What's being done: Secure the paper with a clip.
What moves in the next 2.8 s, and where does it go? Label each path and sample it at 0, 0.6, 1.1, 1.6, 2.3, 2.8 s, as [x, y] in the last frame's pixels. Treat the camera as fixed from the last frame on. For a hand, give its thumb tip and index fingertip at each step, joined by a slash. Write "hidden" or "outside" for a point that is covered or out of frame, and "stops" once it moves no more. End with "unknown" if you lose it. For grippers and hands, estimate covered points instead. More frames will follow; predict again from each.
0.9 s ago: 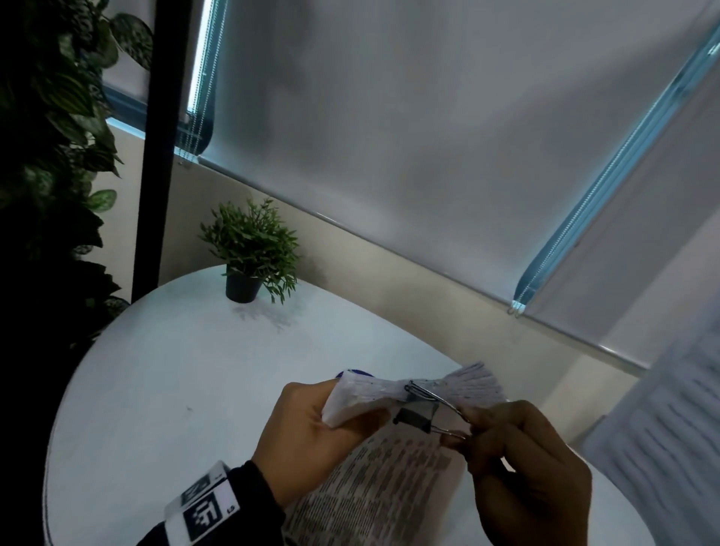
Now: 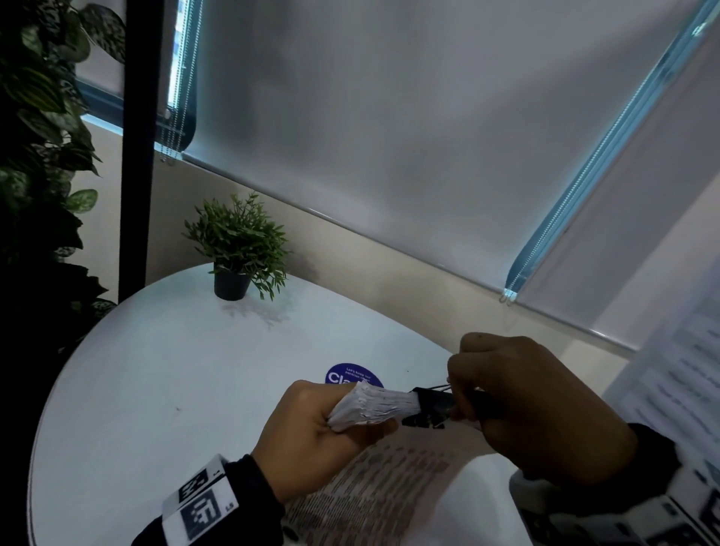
stack of printed paper: [382, 478] [379, 460] [386, 453] [367, 392] [232, 370] [176, 369]
black binder clip: [430, 408] [404, 380] [403, 369] [373, 272] [250, 279] [196, 313]
left hand: [390, 418]/[392, 406] [370, 404]/[377, 380] [375, 387]/[364, 360] [330, 280]/[330, 277] [168, 387]/[156, 381] [100, 380]/[72, 330]
right hand: [482, 428]/[473, 426] [409, 399]/[393, 338] [447, 414]/[466, 296] [375, 482]/[403, 438] [269, 413]/[282, 405] [214, 402]/[264, 376]

